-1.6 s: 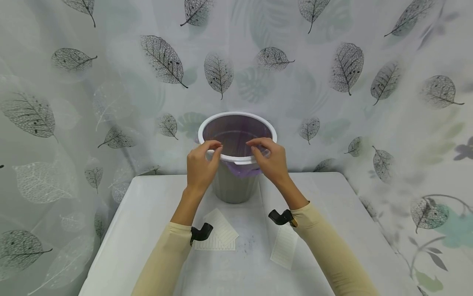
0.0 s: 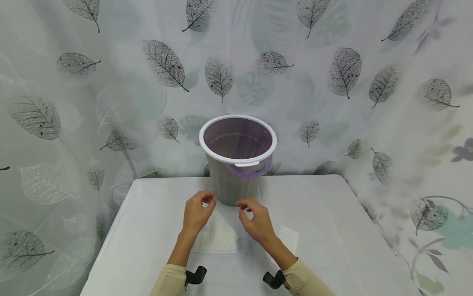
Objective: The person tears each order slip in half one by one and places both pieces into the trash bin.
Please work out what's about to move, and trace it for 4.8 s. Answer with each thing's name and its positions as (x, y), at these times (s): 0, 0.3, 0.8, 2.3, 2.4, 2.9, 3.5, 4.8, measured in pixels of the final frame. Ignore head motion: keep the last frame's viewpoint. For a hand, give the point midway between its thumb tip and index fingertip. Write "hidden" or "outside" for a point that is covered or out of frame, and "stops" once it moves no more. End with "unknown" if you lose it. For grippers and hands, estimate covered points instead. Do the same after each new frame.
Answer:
white lined order slip: (221, 227) (221, 227) (221, 227) (226, 224) (227, 223) (230, 220) (231, 226) (236, 224)
left hand: (216, 198) (216, 206) (215, 214) (218, 217) (219, 216) (220, 213) (232, 217) (238, 214)
right hand: (240, 209) (237, 217) (234, 229) (238, 223) (237, 219) (239, 215) (234, 220) (239, 214)

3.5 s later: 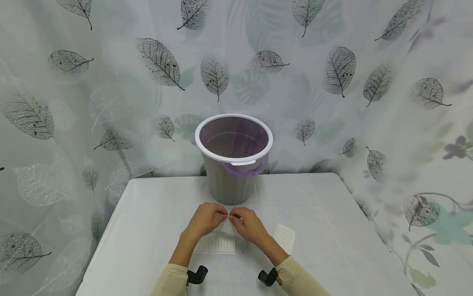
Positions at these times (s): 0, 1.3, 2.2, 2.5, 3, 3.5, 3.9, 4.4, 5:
white lined order slip: (228, 225) (233, 224) (234, 222) (235, 221) (234, 219) (235, 218) (235, 217) stops
left hand: (229, 216) (235, 213) (236, 211) (236, 209) (234, 209) (234, 210) (234, 209) stops
right hand: (231, 219) (235, 213) (235, 210) (236, 209) (238, 208) (239, 208) (240, 206) stops

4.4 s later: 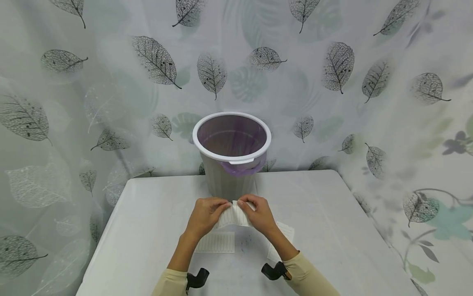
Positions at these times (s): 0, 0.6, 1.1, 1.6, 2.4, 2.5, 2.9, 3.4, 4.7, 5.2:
white lined order slip: (234, 215) (233, 214) (234, 213) (233, 213) (234, 212) (234, 212) (233, 212) (227, 210) (224, 214) (221, 195)
torn white order slip half: hidden hidden hidden hidden hidden hidden hidden (245, 209) (252, 205) (257, 189)
right hand: (239, 204) (239, 202) (241, 202) (240, 202) (242, 201) (242, 200) (243, 200) (245, 199) (253, 195) (258, 178)

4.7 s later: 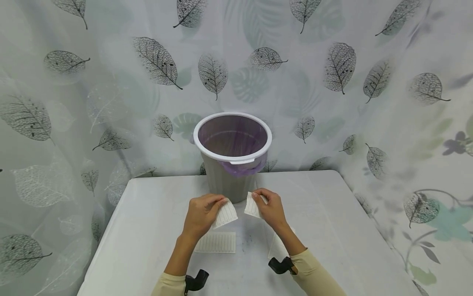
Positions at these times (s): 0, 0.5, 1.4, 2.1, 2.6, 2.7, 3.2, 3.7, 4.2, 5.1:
white lined order slip: (225, 215) (221, 196) (220, 147) (224, 141) hidden hidden hidden hidden hidden hidden
torn white order slip half: (253, 206) (258, 190) (247, 147) (239, 139) (236, 146) (239, 152) hidden hidden hidden hidden
left hand: (228, 201) (223, 183) (218, 135) (223, 135) (223, 139) (223, 139) (218, 146) (213, 161) (216, 187) (216, 223)
right hand: (254, 195) (259, 179) (251, 135) (244, 132) (243, 138) (244, 139) (246, 144) (245, 167) (234, 191) (224, 226)

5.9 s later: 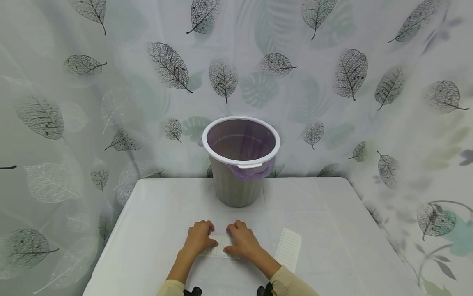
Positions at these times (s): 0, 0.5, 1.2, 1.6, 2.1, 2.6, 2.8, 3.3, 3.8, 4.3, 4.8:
white lined order slip: (221, 247) (222, 248) (223, 236) (224, 233) (225, 232) (227, 234) (229, 232) (232, 229) (232, 227) (232, 222) (232, 219)
left hand: (217, 239) (218, 243) (223, 227) (226, 224) (227, 222) (229, 224) (230, 223) (233, 220) (233, 218) (227, 214) (227, 212)
right hand: (228, 241) (228, 242) (228, 226) (228, 222) (230, 221) (230, 222) (231, 221) (233, 217) (234, 214) (238, 211) (239, 209)

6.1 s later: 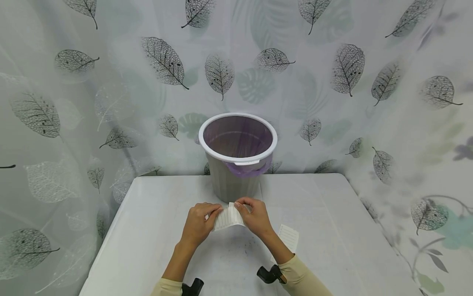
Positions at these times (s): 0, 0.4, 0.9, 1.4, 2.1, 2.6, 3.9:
right hand: (236, 205) (236, 205) (236, 205) (236, 204) (238, 204) (241, 203) (245, 201)

